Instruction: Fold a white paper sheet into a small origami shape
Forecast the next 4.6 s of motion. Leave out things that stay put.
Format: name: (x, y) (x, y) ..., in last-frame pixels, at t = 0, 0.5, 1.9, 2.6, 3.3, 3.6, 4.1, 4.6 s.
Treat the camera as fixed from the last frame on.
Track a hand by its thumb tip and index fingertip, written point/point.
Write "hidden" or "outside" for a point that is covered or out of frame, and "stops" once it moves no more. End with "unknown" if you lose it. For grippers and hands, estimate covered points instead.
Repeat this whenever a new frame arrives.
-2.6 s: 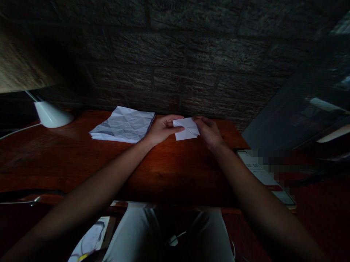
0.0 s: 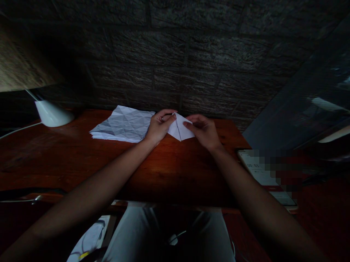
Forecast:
small folded white paper: (180, 127) (180, 131) (182, 135) (184, 132) (183, 130) (182, 132) (179, 135) (179, 135)
left hand: (177, 115)/(176, 113) (180, 116)/(180, 117) (184, 121)/(181, 121) (184, 120)/(183, 115) (183, 120)/(182, 117) (184, 121)/(183, 122) stops
right hand: (183, 122)/(185, 120) (182, 123)/(183, 123) (181, 124)/(183, 125) (183, 121)/(183, 121) (183, 120)/(185, 122) (182, 121)/(184, 123) (179, 127)/(179, 132) (178, 128)/(180, 131)

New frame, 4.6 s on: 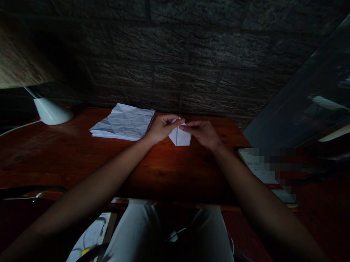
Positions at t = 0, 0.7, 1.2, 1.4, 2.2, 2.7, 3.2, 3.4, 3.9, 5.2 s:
left hand: (185, 121)/(183, 123) (186, 122)/(184, 122) (185, 122)/(185, 122) (186, 121)/(185, 121) (184, 119)/(183, 119) (184, 118)/(183, 118) (184, 118)/(183, 119) (185, 120)/(183, 120) (183, 117)/(184, 120) (182, 119)/(179, 114)
right hand: (179, 126)/(180, 130) (178, 127)/(180, 130) (179, 127)/(180, 129) (178, 127)/(180, 129) (179, 127)/(181, 128) (179, 127)/(181, 129) (179, 127)/(181, 129) (179, 127)/(181, 129) (179, 126)/(180, 128) (181, 121)/(184, 122)

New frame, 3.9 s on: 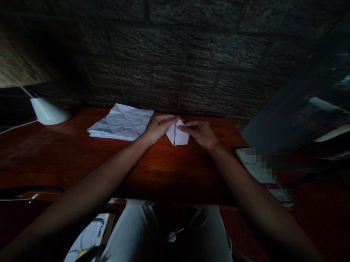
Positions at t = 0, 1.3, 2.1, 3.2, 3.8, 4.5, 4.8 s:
left hand: (181, 117)/(182, 120) (180, 119)/(177, 114) (177, 114)/(173, 110) (181, 121)/(179, 118) (180, 124)/(179, 123) (182, 128)/(181, 128) (181, 131)/(181, 129)
right hand: (177, 126)/(179, 128) (180, 121)/(182, 122) (180, 121)/(181, 123) (181, 121)/(180, 123) (181, 124)/(182, 127) (183, 128)/(182, 128) (182, 130)/(181, 130)

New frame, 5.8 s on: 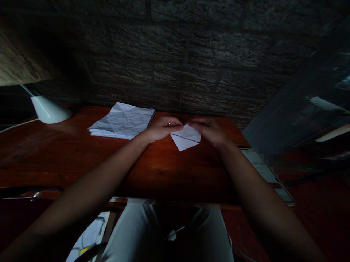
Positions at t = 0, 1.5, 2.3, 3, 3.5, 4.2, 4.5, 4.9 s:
small folded white paper: (185, 138) (185, 140) (186, 128) stops
left hand: (184, 129)/(183, 128) (188, 139)/(188, 133) (185, 123)/(184, 119) (178, 119)/(179, 117) (182, 122)/(183, 122) (177, 117)/(182, 116) (182, 123)/(185, 121) (179, 117)/(183, 117)
right hand: (186, 123)/(186, 125) (184, 125)/(184, 129) (190, 114)/(190, 119) (188, 119)/(188, 121) stops

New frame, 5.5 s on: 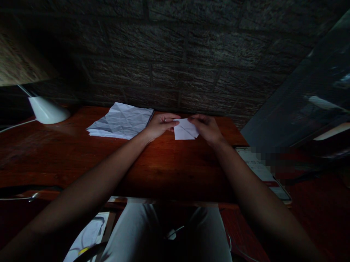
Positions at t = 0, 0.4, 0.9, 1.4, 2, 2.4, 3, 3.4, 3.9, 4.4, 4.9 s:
left hand: (181, 123)/(181, 119) (181, 121)/(180, 115) (180, 117)/(177, 116) (182, 119)/(179, 119) (183, 118)/(179, 122) (184, 121)/(182, 124) (187, 132)/(186, 125) (188, 133)/(187, 123) (183, 119)/(182, 120) stops
right hand: (187, 118)/(187, 120) (183, 122)/(183, 123) (182, 121)/(182, 122) (177, 128)/(179, 128) (178, 130)/(179, 127) (180, 128)/(181, 125) (183, 121)/(184, 119) (181, 121)/(183, 119) (176, 129)/(178, 127) (179, 124)/(179, 128) (180, 123)/(180, 125)

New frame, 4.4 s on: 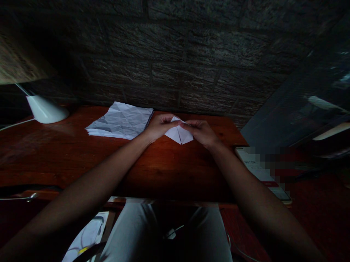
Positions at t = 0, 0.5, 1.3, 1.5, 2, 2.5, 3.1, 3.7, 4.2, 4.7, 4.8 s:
right hand: (179, 124)/(178, 128) (180, 123)/(180, 125) (180, 124)/(179, 125) (183, 120)/(182, 122) (182, 122)/(181, 124) (182, 121)/(183, 121) (184, 121)/(184, 123) (184, 121)/(184, 123) (183, 127)/(183, 126) stops

